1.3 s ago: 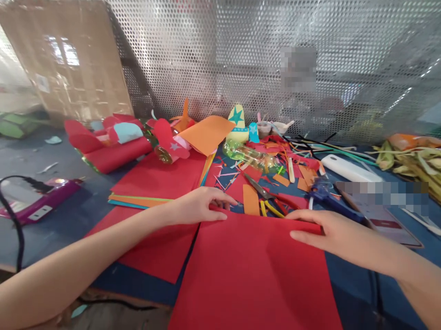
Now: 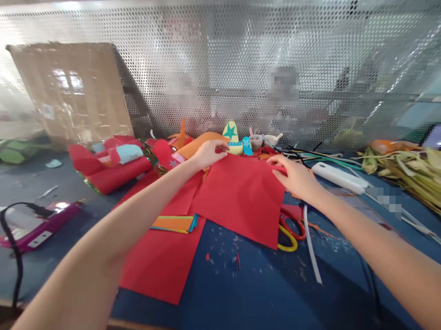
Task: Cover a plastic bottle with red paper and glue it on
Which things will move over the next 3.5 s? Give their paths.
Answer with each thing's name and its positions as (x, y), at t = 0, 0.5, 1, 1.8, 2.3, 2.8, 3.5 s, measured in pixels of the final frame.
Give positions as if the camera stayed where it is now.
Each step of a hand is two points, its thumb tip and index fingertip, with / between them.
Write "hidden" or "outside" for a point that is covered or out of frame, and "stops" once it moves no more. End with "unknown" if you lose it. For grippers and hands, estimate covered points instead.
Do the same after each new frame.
small red paper sheet: (241, 197) (242, 187) (247, 187) (255, 186) (250, 166) (280, 163) (278, 175)
clear plastic bottle with green cap: hidden hidden hidden hidden (243, 152) (254, 156) (271, 162)
left hand: (225, 154)/(230, 153) (241, 164)/(243, 156) (242, 163)/(243, 154) (233, 172)/(236, 149) (247, 143)/(242, 127) (295, 180)/(279, 149) (277, 163)/(266, 159)
right hand: (276, 171)/(266, 164) (266, 161)/(260, 161) (257, 165)/(258, 163) (247, 175)/(254, 162) (253, 173)/(256, 151) (283, 154)/(267, 152) (282, 154)/(277, 150)

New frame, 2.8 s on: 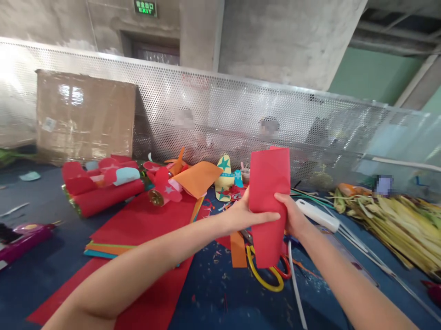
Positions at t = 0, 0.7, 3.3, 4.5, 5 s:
small red paper sheet: (269, 200) (267, 210) (268, 194) (267, 197) (269, 197)
clear plastic bottle with green cap: (247, 191) (261, 198) (262, 196) (269, 220) (258, 261)
left hand: (281, 217)/(268, 187) (267, 200)/(257, 195) (270, 233)/(259, 198) (263, 199)/(255, 184) (275, 210)/(269, 204)

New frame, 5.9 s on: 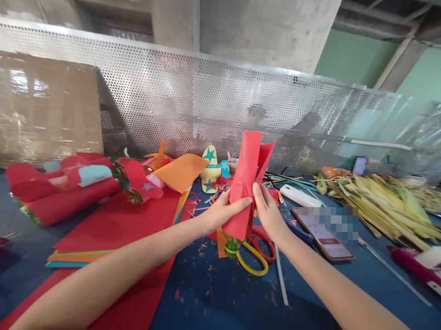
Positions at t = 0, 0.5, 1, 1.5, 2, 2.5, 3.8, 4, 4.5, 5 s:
small red paper sheet: (247, 183) (246, 190) (222, 179) (207, 163) (229, 188) (243, 183) (243, 194) stops
clear plastic bottle with green cap: (232, 244) (233, 224) (223, 230) (216, 243) (216, 257) (216, 257) (220, 184) (222, 185) (222, 187) (220, 189)
yellow-handled scissors: (252, 259) (252, 259) (252, 259) (252, 259) (252, 259) (252, 259) (252, 259) (252, 261) (254, 230) (254, 234)
red-handled scissors: (263, 247) (263, 247) (263, 247) (263, 247) (263, 247) (263, 247) (263, 247) (266, 255) (256, 218) (253, 223)
left hand: (254, 199)/(249, 194) (235, 180)/(246, 195) (219, 172)/(226, 182) (203, 157)/(208, 162) (215, 167)/(225, 182) (219, 175)/(221, 187) (218, 194)/(204, 192) (220, 192)/(207, 188) (210, 193)/(207, 186) (144, 250)/(155, 231)

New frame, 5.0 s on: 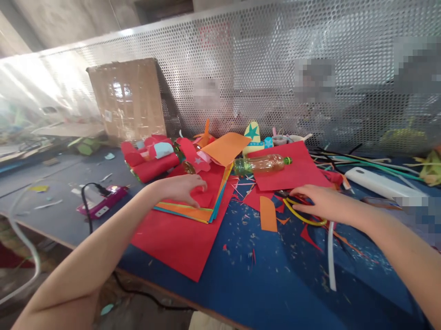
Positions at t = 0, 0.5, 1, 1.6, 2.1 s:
red-handled scissors: (301, 201) (303, 200) (305, 201) (313, 201) (313, 201)
large red paper sheet: (205, 184) (199, 185) (196, 181) (193, 195) (199, 222)
pink and red toy plane with stars: (195, 157) (195, 157) (195, 157) (195, 157) (212, 164)
left hand: (198, 207)/(204, 194) (198, 205)/(206, 192) (198, 192)/(198, 193) (234, 222)/(236, 229) (210, 180)/(212, 165)
right hand: (293, 204)/(289, 196) (294, 203)/(290, 196) (294, 203)/(289, 198) (241, 236)/(227, 209) (253, 234)/(249, 238)

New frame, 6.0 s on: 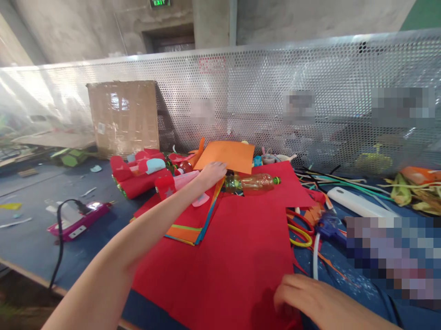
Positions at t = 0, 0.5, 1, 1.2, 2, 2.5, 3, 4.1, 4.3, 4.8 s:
large red paper sheet: hidden (229, 262) (256, 247) (255, 247) (256, 243) (256, 243) (254, 246) (251, 242) stops
left hand: (226, 174)/(229, 172) (227, 191)/(231, 191) (232, 282)/(239, 268) (233, 272)/(239, 258) (228, 270)/(234, 263) (226, 268)/(233, 263) (221, 263)/(230, 257) (239, 296)/(252, 290) (237, 308)/(254, 297) (235, 311)/(254, 295)

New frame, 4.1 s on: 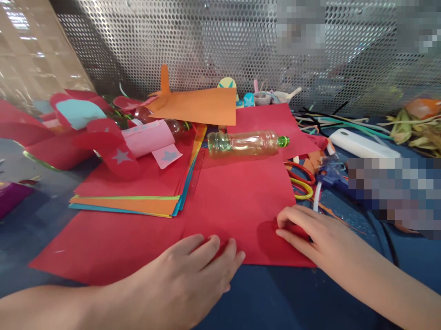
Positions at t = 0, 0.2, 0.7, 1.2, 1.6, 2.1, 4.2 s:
left hand: (230, 278)/(245, 261) (227, 287)/(248, 266) (226, 287)/(247, 264) (231, 282)/(247, 266) (238, 285)/(249, 263) (233, 285)/(249, 266) (205, 238)/(209, 218)
right hand: (280, 228)/(285, 234) (280, 228)/(284, 233) (281, 225)/(282, 234) (271, 275)/(258, 269) (270, 273)/(261, 278) (310, 276)/(290, 269) unknown

